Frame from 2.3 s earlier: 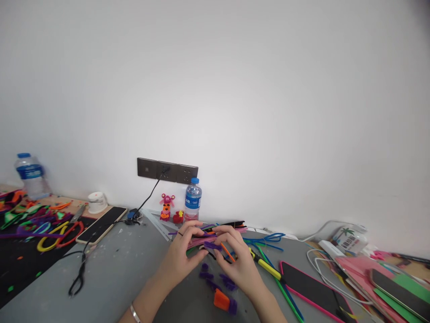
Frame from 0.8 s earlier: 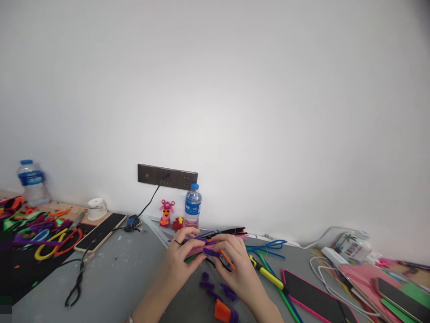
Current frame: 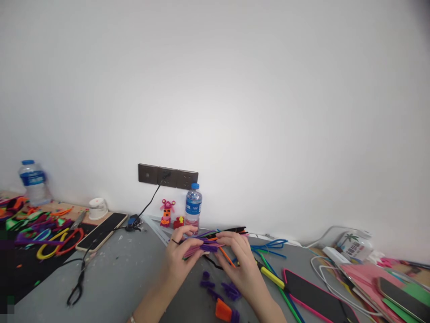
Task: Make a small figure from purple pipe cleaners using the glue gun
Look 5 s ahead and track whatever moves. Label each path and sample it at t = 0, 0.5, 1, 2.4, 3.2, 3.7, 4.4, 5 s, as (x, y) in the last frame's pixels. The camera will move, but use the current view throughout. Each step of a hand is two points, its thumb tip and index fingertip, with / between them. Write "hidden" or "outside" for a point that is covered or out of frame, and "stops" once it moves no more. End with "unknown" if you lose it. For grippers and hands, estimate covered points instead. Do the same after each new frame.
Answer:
folded purple pipe cleaner piece: (210, 248) (210, 249) (211, 251) (211, 250) (212, 253) stops
left hand: (198, 245)/(202, 244) (199, 246)/(203, 246) (200, 246)/(204, 246) (200, 246)/(202, 249) (199, 250)/(203, 254) (199, 253)/(205, 256) stops
right hand: (220, 250)/(216, 246) (219, 250)/(216, 249) (220, 250)/(216, 250) (221, 250)/(217, 252) (224, 253)/(220, 257) (219, 257)/(217, 255) (218, 255)/(216, 258) (219, 254)/(216, 259)

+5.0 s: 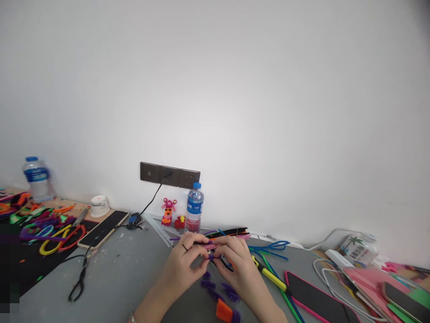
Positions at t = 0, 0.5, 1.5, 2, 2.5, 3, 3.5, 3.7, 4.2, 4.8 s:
folded purple pipe cleaner piece: (213, 256) (212, 254) (214, 249) (211, 248) (213, 248) (213, 248) (209, 244) (209, 245) (213, 249) (214, 252)
left hand: (201, 255)/(206, 258) (204, 254)/(209, 250) (217, 264)/(210, 262) (209, 254)/(207, 254) (208, 254)/(208, 253) (206, 251)/(206, 252) (202, 246)/(202, 249) (201, 247)/(202, 249) (203, 250)/(205, 252) (207, 252)/(207, 251)
right hand: (219, 254)/(216, 259) (220, 252)/(217, 257) (217, 247)/(212, 249) (214, 248)/(211, 248) (216, 248)/(212, 246) (215, 248)/(212, 247) (212, 250)/(211, 250) (219, 247)/(218, 246) (219, 251)/(221, 249) (220, 253)/(222, 255)

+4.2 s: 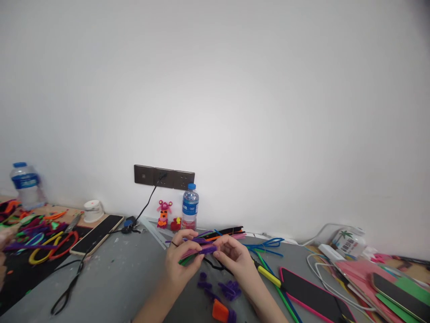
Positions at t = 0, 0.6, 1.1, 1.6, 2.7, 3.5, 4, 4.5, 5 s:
folded purple pipe cleaner piece: (208, 249) (209, 252) (210, 252) (210, 253) (205, 246) (208, 252) (208, 253) (194, 238) (186, 229)
pink hot glue gun: hidden (78, 277) (78, 277) (78, 277) (78, 277) (101, 262) (110, 255) (211, 222) (233, 234)
left hand: (199, 251)/(200, 253) (202, 253)/(202, 252) (201, 253)/(201, 253) (200, 255)/(201, 257) (198, 250)/(198, 249) (204, 254)/(202, 254) (204, 254)/(203, 255) (193, 239)/(191, 240) (182, 231)/(181, 231)
right hand: (214, 251)/(216, 250) (215, 253)/(217, 255) (217, 252)/(220, 255) (217, 252)/(219, 255) (215, 250)/(219, 232) unknown

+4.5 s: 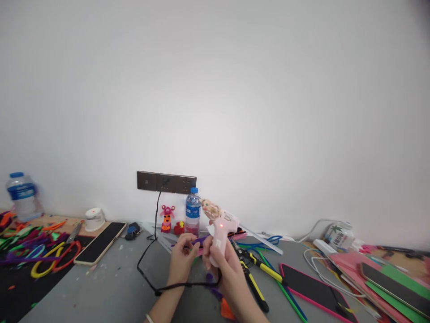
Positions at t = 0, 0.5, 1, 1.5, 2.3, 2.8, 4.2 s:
folded purple pipe cleaner piece: (200, 240) (191, 232) (193, 233) (195, 239) stops
pink hot glue gun: (222, 224) (239, 234) (232, 241) (225, 245) (224, 246) (225, 246) (229, 244)
left hand: (199, 242)/(197, 243) (188, 235)/(186, 235) (188, 237)/(188, 237) (192, 240)/(192, 240) (190, 239)/(192, 239) (191, 241)/(192, 240) (188, 238)/(190, 239)
right hand: (212, 246)/(209, 244) (238, 240)/(226, 239) (232, 245)/(216, 252) (227, 249)/(213, 259) (226, 251)/(211, 262) (227, 250)/(213, 262) (231, 247)/(221, 262)

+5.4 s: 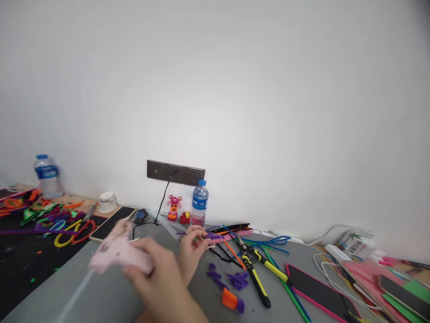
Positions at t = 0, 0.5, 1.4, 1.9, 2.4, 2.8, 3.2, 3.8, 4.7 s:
folded purple pipe cleaner piece: (212, 237) (213, 239) (209, 236) (211, 236) (212, 236) (209, 236) (213, 239) (210, 234) (219, 248)
pink hot glue gun: (118, 252) (97, 275) (100, 275) stops
small purple pipe cleaner piece: hidden hidden hidden hidden (214, 271) (221, 255) (229, 237) (230, 236) (225, 252)
short purple pipe cleaner strip: (214, 275) (214, 275) (214, 275) (214, 275) (215, 277) (217, 264) stops
left hand: (209, 237)/(208, 237) (209, 241)/(207, 242) (205, 239)/(202, 240) (208, 238)/(206, 238) (208, 239)/(206, 238) (205, 238)/(205, 235) (209, 242)/(208, 240) (204, 237)/(204, 238) (218, 251)/(215, 250)
right hand: (112, 278)/(117, 252) (99, 296)/(109, 270) (240, 287)/(234, 283) (232, 266)/(226, 265) (220, 276)/(213, 275) (223, 258)/(223, 260) (232, 238)/(230, 236) (234, 237)/(235, 241) (226, 246)/(228, 252)

